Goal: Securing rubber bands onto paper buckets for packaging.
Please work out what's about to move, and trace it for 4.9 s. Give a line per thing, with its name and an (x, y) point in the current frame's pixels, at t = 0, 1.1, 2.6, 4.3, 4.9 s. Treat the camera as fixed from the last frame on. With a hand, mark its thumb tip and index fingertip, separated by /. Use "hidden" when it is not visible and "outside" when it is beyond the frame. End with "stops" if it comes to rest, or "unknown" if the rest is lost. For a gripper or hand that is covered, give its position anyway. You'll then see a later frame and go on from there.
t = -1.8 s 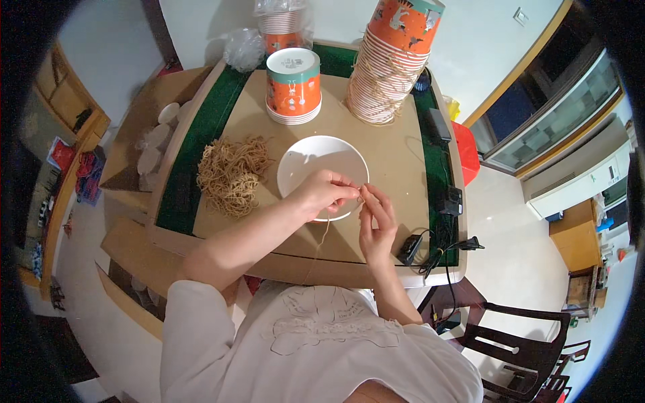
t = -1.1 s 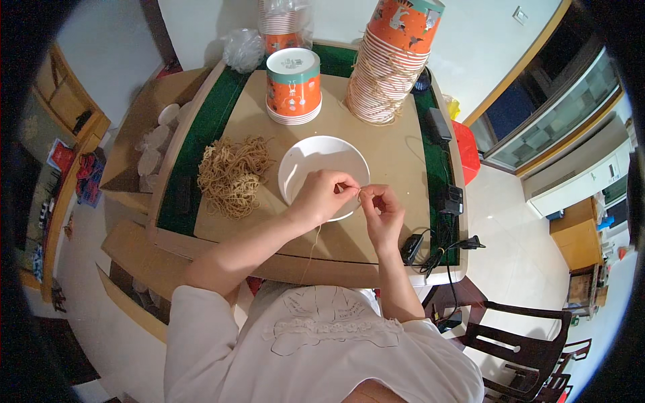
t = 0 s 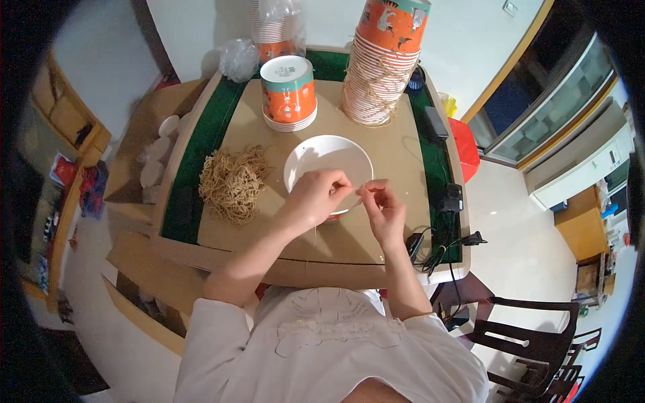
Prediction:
orange paper bucket: (329, 171) (332, 221) (342, 224) (327, 183) (327, 183)
piece of tan twine: (316, 236) hidden hidden (328, 194) (317, 177)
left hand: (350, 184)/(346, 182) (335, 241)/(338, 243) (289, 192)/(287, 190) (351, 202)/(353, 215) (346, 241)/(363, 224)
right hand: (360, 192)/(363, 188) outside (373, 196)/(367, 182) (412, 189)/(407, 181) (364, 248)/(370, 235)

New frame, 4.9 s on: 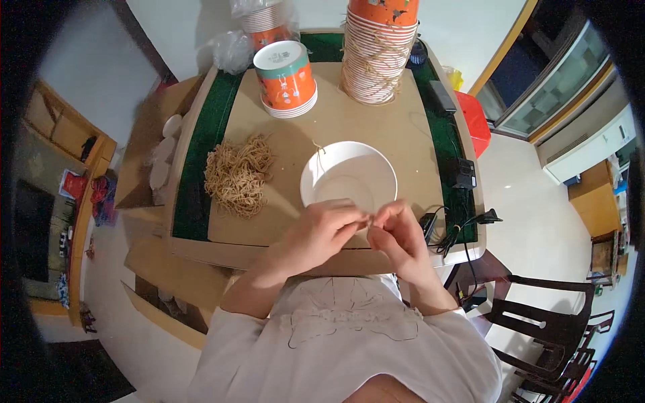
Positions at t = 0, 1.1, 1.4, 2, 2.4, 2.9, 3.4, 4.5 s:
orange paper bucket: (349, 183) (338, 173) (337, 173) (336, 177) (339, 175) (339, 169) stops
piece of tan twine: (321, 161) (352, 213) (348, 213) (359, 221) (368, 217) (367, 203) (370, 206) (374, 196)
left hand: (355, 226)/(372, 208) (353, 212)/(362, 197) (347, 210)/(353, 198) (359, 213)/(363, 208) (362, 209)/(365, 206) (361, 189)/(360, 185) (355, 205)/(367, 182) (369, 210)/(372, 208)
right hand: (375, 233)/(380, 219) (376, 208)/(374, 211) (364, 209)/(364, 210) (367, 213)/(370, 211) (371, 215)/(372, 213) (373, 198)/(376, 193) (373, 204)/(375, 199) (383, 192)/(379, 192)

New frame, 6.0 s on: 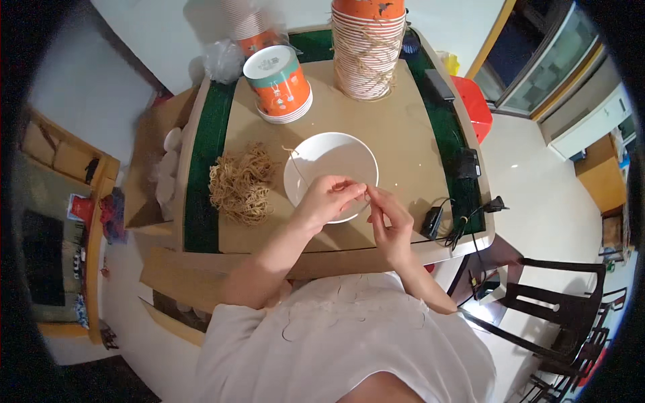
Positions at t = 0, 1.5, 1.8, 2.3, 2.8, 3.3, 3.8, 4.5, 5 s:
orange paper bucket: (331, 173) (331, 173) (331, 173) (331, 173) (331, 173) (331, 173) (331, 173) (350, 200) (366, 208)
piece of tan twine: (365, 196) (354, 196) (357, 197) (350, 194) (350, 191) (360, 195) (367, 197) hidden hidden
left hand: (363, 188)/(366, 192) (347, 195)/(351, 186) (351, 199)/(354, 192) (346, 189)/(345, 186) (338, 184)/(340, 179) (350, 200)/(345, 199) (358, 190)/(354, 192) (313, 161)/(311, 166) (327, 194)/(335, 198)
right hand: (374, 206)/(371, 188) (360, 202)/(362, 198) (360, 203)/(365, 196) (356, 203)/(359, 200) (356, 201)/(360, 199) (368, 198)/(370, 193) (382, 215)/(383, 196) (375, 156)/(378, 143) (388, 197)/(378, 193)

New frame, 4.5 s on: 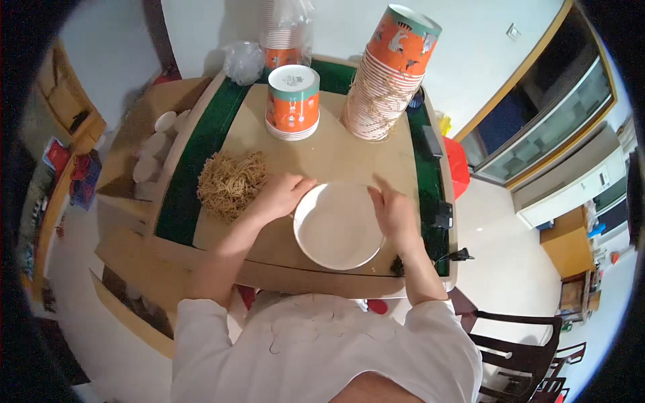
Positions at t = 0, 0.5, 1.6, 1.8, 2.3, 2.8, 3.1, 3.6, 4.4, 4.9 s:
orange paper bucket: (339, 226) (345, 238) outside (410, 21) (406, 41) stops
orange paper bucket: (293, 98) (293, 98) (293, 98) (293, 98) (293, 98) (296, 95) (303, 79) (309, 69) (331, 162) (331, 162)
left hand: (314, 182)/(309, 187) (311, 217)/(316, 224) outside (377, 14)/(387, 10) (300, 42)/(305, 38) (267, 83)/(275, 91) (265, 66)/(274, 72) (269, 59)/(280, 63) (280, 171)/(281, 158) (275, 76)/(273, 81)
right hand: (370, 191)/(375, 181) (370, 231)/(359, 227) (449, 23)/(436, 2) (420, 45)/(410, 29) (426, 22)/(426, 21) (324, 105)/(326, 81) (334, 93)/(334, 66) (350, 66)/(338, 73) (380, 196)/(375, 185) (328, 90)/(328, 89)

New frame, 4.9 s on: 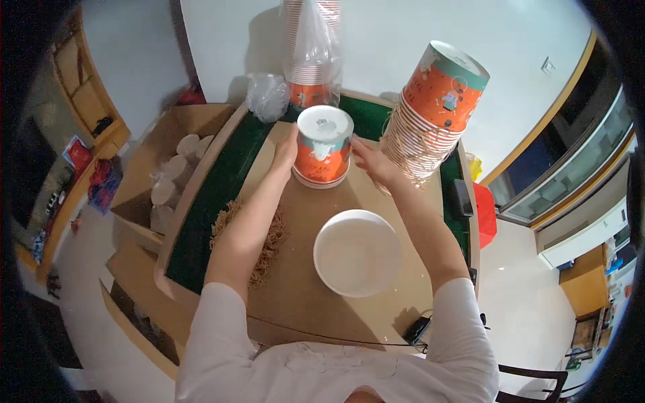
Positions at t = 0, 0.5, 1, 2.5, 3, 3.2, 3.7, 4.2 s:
orange paper bucket: (324, 143) (334, 77) (464, 227) (384, 278) stops
piece of tan twine: hidden hidden hidden (174, 183) (327, 320) (335, 327) (343, 338) (352, 340)
left hand: (297, 120)/(296, 122) (296, 108)/(288, 74) (387, 268)/(416, 273) (136, 79)/(142, 68) (322, 325)/(323, 322) (332, 335)/(334, 334) (336, 344)/(340, 345) (338, 340)/(342, 335)
right hand: (357, 139)/(357, 136) (413, 93)/(389, 90) (495, 240)/(525, 194) (420, 322)/(418, 313) (331, 325)/(323, 321) (342, 329)/(335, 326) (350, 337)/(346, 335) (365, 341)/(365, 337)

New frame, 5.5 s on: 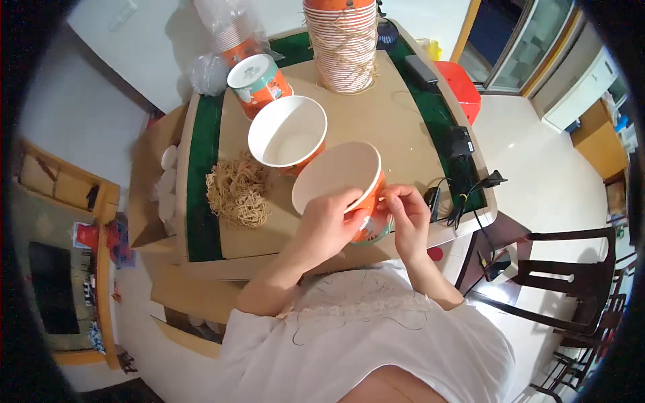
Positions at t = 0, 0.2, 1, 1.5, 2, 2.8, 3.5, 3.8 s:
orange paper bucket: (343, 188) (337, 188) (339, 191) (339, 192) (338, 163) (351, 163) stops
piece of tan twine: (381, 198) (375, 195) (368, 196) (367, 198) (375, 176) (380, 191) (384, 196) (382, 196)
left hand: (366, 211)/(365, 202) (355, 213)/(355, 196) (328, 219)/(337, 201) (327, 219)/(339, 192) (371, 181)/(379, 162) (376, 186)/(369, 194) (381, 194)/(370, 199) (379, 195)/(371, 197)
right hand: (391, 195)/(388, 193) (387, 193)/(381, 191) (381, 193)/(377, 191) (382, 196)/(378, 196) (387, 175)/(384, 173) (385, 197)/(386, 193) stops

